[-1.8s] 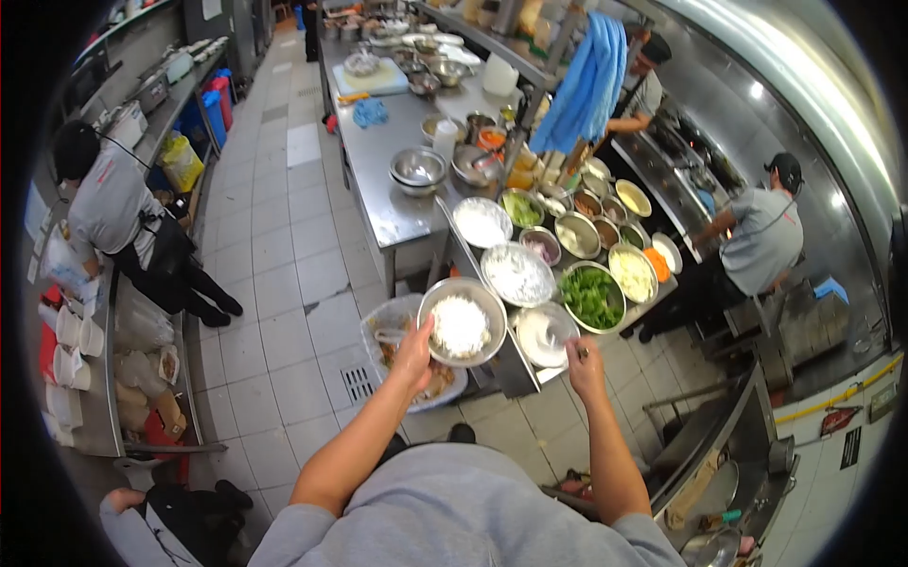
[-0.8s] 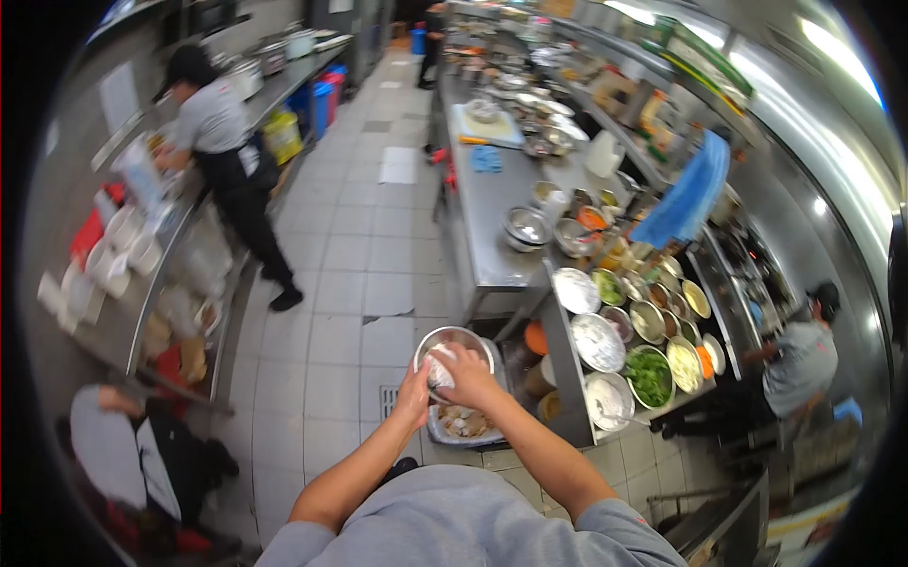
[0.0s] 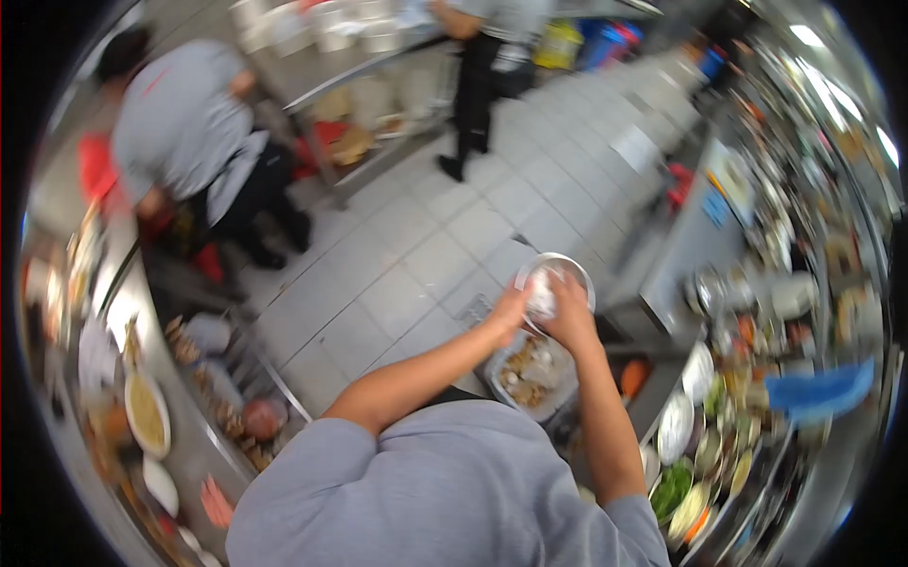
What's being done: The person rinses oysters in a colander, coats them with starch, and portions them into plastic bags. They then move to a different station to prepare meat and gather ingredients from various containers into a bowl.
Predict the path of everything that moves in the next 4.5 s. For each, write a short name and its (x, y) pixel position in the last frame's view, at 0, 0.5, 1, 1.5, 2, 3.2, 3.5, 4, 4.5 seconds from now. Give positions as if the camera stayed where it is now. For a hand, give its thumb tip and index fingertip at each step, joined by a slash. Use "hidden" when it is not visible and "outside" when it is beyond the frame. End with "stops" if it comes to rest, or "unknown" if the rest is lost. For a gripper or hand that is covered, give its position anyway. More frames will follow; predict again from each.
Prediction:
steel bowl of starch-coated oysters: (555, 291) (423, 317) (425, 310) (433, 238) (475, 186) (609, 121) (626, 129) (669, 137) (701, 171)
left hand: (532, 279)/(535, 277) (393, 316)/(396, 303) (395, 316)/(394, 305) (405, 227)/(417, 231) (449, 172)/(451, 177) (599, 101)/(600, 115) (619, 113)/(617, 117) (664, 126)/(663, 139) (700, 158)/(698, 172)
right hand: (542, 317)/(551, 272) (422, 319)/(406, 301) (424, 313)/(412, 294) (420, 262)/(417, 236) (460, 204)/(477, 172) (602, 133)/(603, 123) (614, 123)/(632, 129) (663, 137)/(667, 129) (691, 158)/(693, 163)

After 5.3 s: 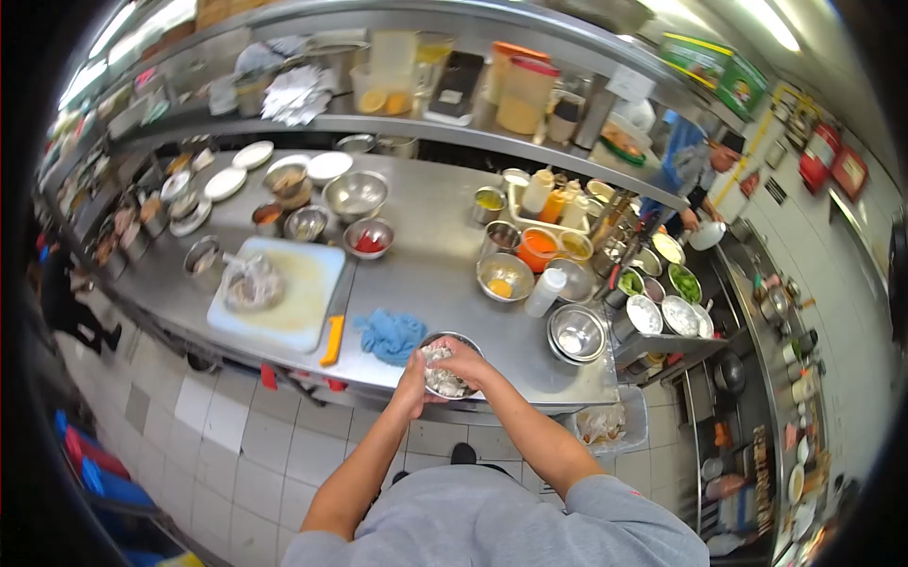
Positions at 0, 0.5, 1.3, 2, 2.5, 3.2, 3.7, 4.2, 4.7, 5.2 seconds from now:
steel bowl of starch-coated oysters: (448, 366) (453, 359) (446, 343) (472, 306) (473, 300) (467, 277) (468, 262) (468, 261) hidden hidden
crumpled blue cloth: (390, 336) (390, 336) (390, 336) (390, 336) (390, 336) (390, 336) (390, 336) (390, 336) (469, 335) (599, 380)
left hand: (419, 352)/(427, 349) (420, 345)/(434, 346) (422, 333)/(423, 327) (445, 298)/(450, 298) (451, 285)/(445, 279) (438, 256)/(446, 261) (444, 252)/(445, 253) (410, 298)/(407, 288) (484, 322)/(475, 303) (612, 378)/(612, 361)
right hand: (431, 364)/(431, 351) (454, 356)/(452, 342) (433, 344)/(445, 332) (479, 287)/(473, 283) (457, 292)/(458, 282) (470, 237)/(472, 235) (472, 239)/(468, 230) (553, 307)/(547, 314) (648, 451)/(646, 456) (687, 485)/(684, 489)

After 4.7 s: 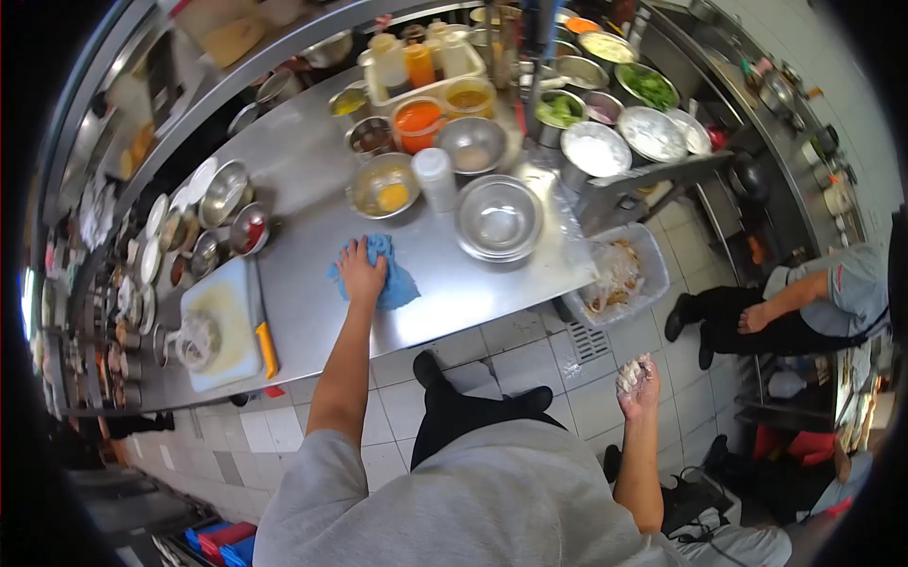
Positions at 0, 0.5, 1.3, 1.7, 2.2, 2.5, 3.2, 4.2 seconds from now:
crumpled blue cloth: (377, 274) (555, 259) (565, 252) (554, 250) hidden hidden hidden hidden
left hand: (378, 256)/(360, 239) (577, 253)/(569, 230) (586, 243)/(581, 225) (562, 226)/(550, 206) (638, 229)/(634, 231) (689, 161)/(680, 163) (704, 146)/(700, 154) (695, 168)/(692, 176)
right hand: (649, 353)/(645, 366) (717, 382)/(712, 390) (782, 172)/(781, 177) (782, 117)/(782, 121) (729, 41)/(728, 43) (719, 42)/(715, 45) (707, 74)/(707, 75) (759, 60)/(758, 62)

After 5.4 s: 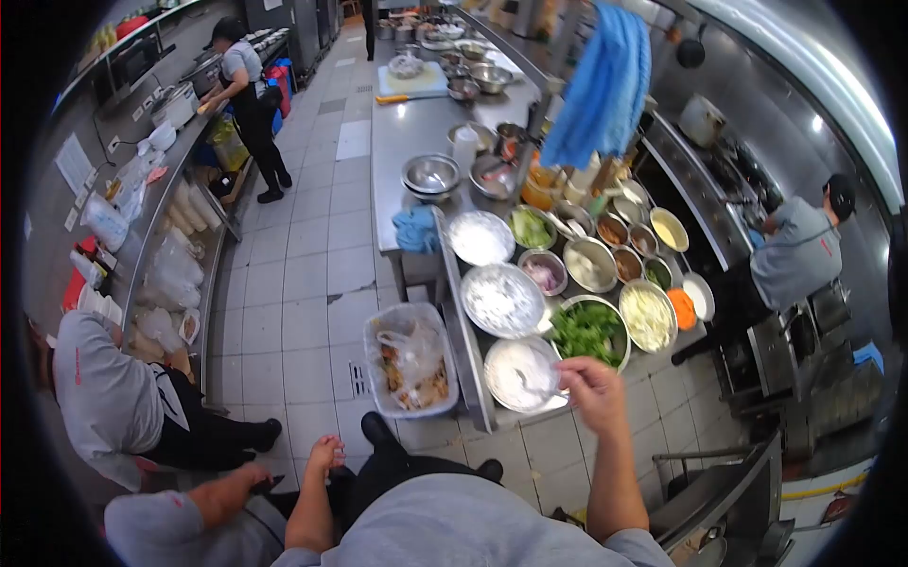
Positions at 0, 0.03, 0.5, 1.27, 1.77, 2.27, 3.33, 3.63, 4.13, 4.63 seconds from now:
metal spoon: (536, 378) (527, 374) (515, 386) hidden hidden hidden hidden hidden hidden hidden
crumpled blue cloth: (416, 230) (416, 230) (416, 230) (385, 213) (398, 162) stops
white paper order ticket: hidden hidden outside outside outside hidden (487, 1) hidden hidden hidden
left hand: (339, 437)/(340, 436) (334, 434)/(336, 433) (271, 370)/(275, 370) (270, 272)/(274, 277) (263, 219)/(265, 227) unknown
right hand: (560, 377)/(555, 371) (531, 371)/(525, 366) (360, 268)/(373, 240) (374, 211)/(383, 202) (406, 59)/(416, 59) unknown

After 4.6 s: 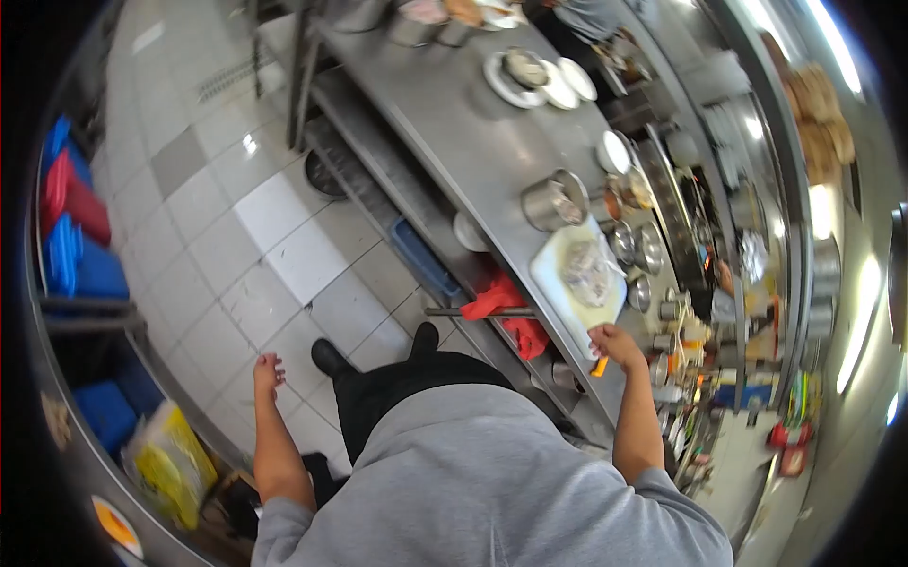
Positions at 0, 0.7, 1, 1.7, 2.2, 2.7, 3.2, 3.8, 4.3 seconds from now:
cylindrical steel container: (555, 201) (555, 201) (555, 201) (555, 201) (555, 201) (555, 201) (565, 189) (599, 193) (599, 193)
small plastic bag of oysters: hidden hidden hidden hidden (604, 225) (616, 290) stops
bunch of small plastic bags of oysters: hidden hidden hidden hidden (557, 216) (547, 209) (560, 200) (591, 230) (594, 231)
left hand: (273, 352)/(275, 357) (586, 207)/(594, 194) (562, 210)/(569, 188) (565, 221)/(561, 202) (566, 222)/(573, 217) (562, 210)/(562, 208) (569, 199)/(573, 196) (604, 236)/(613, 224) (612, 260)/(621, 250)
right hand: (592, 333)/(592, 338) (595, 220)/(597, 206) (562, 208)/(561, 202) (586, 219)/(591, 198) (630, 227)/(639, 221) (630, 285)/(639, 277) (576, 224)/(596, 206) (600, 273)/(601, 258) (593, 283)/(599, 267)

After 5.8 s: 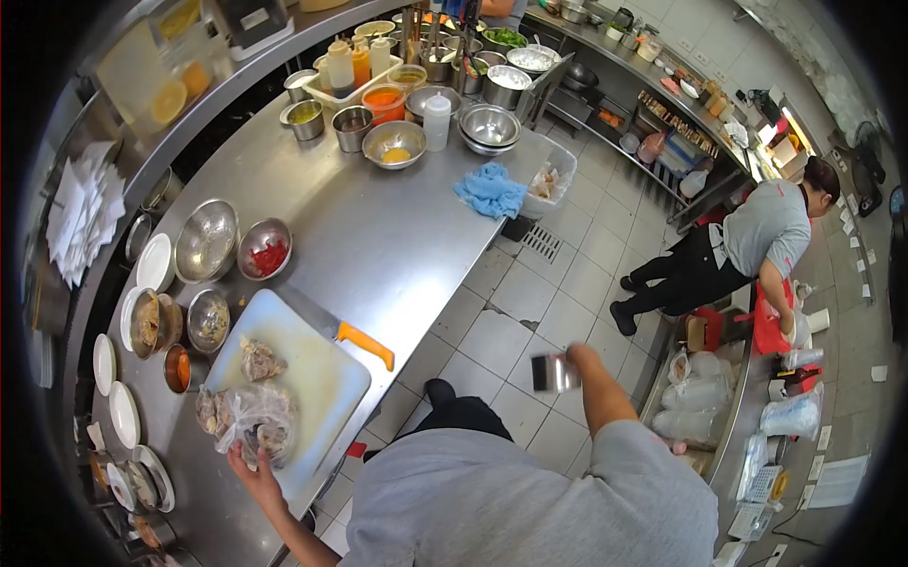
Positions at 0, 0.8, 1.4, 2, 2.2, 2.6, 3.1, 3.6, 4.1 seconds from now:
cylindrical steel container: (555, 373) (465, 263) (235, 510) (205, 516) stops
large knotted clear plastic bag of food portions: (260, 422) (255, 424) (221, 455) (221, 458) (224, 453) (204, 467) (227, 459) (233, 444) (238, 455)
small plastic bag of oysters: hidden hidden hidden hidden hidden (219, 436) (221, 510) stops
left hand: (258, 453)/(237, 444) (260, 443)/(234, 437) (235, 537)/(230, 526) (242, 471)/(231, 456) (253, 458)/(242, 449) (256, 454)/(236, 435) (252, 463)/(239, 451) (260, 464)/(251, 444) (259, 460)/(256, 449)
right hand: (551, 361)/(569, 361) (509, 269)/(512, 260) (240, 515)/(221, 507) (280, 466)/(258, 450) (285, 469)/(264, 452) (211, 474)/(189, 444) (262, 470)/(257, 459) (266, 470)/(249, 441) (258, 458)/(238, 436)

